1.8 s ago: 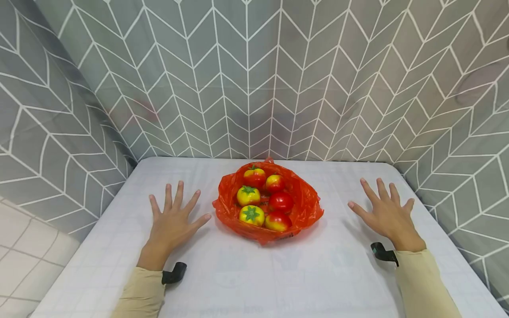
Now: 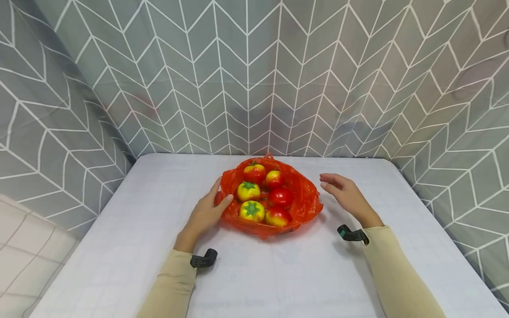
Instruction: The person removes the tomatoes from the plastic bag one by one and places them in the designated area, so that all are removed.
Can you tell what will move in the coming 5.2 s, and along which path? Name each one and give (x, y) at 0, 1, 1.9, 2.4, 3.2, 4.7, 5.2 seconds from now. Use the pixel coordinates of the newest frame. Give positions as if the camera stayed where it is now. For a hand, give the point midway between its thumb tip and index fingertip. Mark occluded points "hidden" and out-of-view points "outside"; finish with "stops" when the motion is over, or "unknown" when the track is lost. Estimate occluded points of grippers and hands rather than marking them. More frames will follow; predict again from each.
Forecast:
red and yellow tomato: (278, 217) (278, 217) (278, 217) (277, 216) (276, 217) (275, 189) (276, 182)
left hand: (223, 187) (231, 203) (235, 205) (234, 207) (234, 207) (232, 203) (229, 201)
right hand: (321, 181) (292, 187) (276, 211) (275, 216) (275, 218) (276, 184) (277, 177)

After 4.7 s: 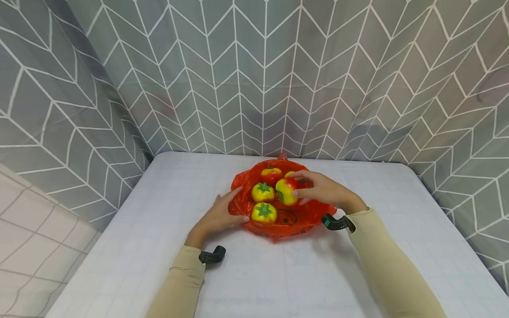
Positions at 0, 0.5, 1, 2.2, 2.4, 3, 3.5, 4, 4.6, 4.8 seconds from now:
red and yellow tomato: (288, 191) (289, 184) (292, 180) (297, 174) (299, 174) (309, 173) (315, 172) (322, 169) (333, 169) (337, 168)
right hand: (289, 186) (290, 180) (292, 174) (297, 170) (299, 168) (307, 167) (315, 167) (323, 165) (336, 163) (340, 163)

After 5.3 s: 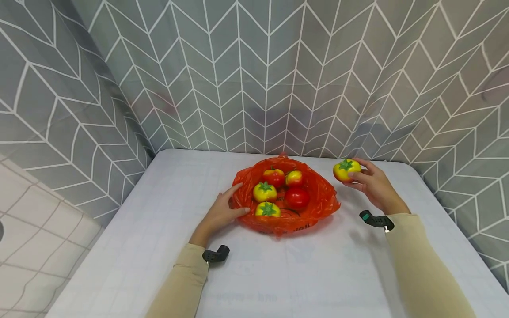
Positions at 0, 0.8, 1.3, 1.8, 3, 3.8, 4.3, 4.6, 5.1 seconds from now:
right hand: (351, 164) (354, 170) (354, 172) (354, 172) (354, 173) (354, 172) (354, 174) (358, 173) (367, 168)

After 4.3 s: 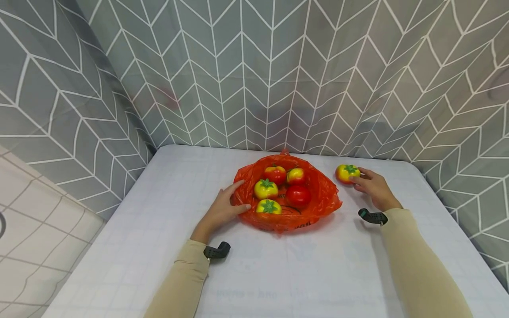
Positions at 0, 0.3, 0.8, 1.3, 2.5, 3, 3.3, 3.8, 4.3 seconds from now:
right hand: (356, 172) (360, 172) (370, 167) (352, 163) (308, 172) (289, 186) (279, 194) (274, 202) (272, 206)

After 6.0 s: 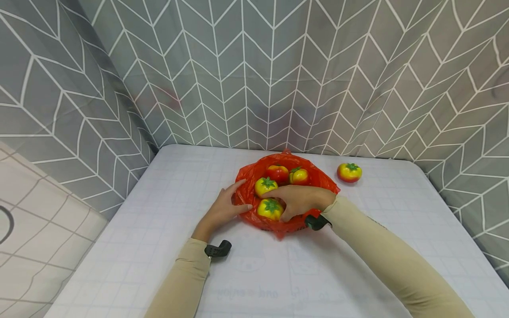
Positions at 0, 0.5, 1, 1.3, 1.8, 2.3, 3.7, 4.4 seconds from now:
yellow-topped tomato with green stem: (270, 209) (270, 210) (271, 209) (274, 205) (277, 200) (280, 193) (290, 173) (305, 164)
right hand: (270, 210) (270, 209) (272, 209) (274, 206) (276, 202) (279, 194) (289, 172) (303, 162)

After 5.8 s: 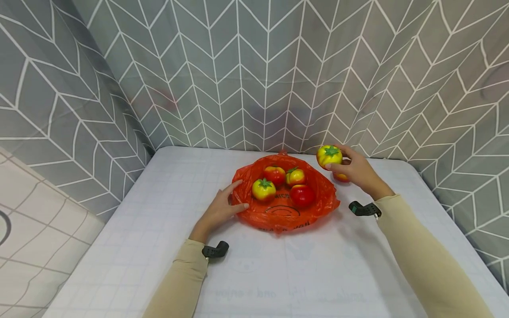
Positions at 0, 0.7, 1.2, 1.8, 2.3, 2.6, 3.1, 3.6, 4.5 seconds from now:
yellow-topped tomato with green stem: (329, 157) (343, 156) (352, 155) (362, 158) (366, 162) (369, 165) (372, 169) (372, 172) (369, 174)
right hand: (330, 154) (344, 154) (355, 149) (366, 152) (370, 157) (373, 159) (378, 164) (378, 167) (375, 170)

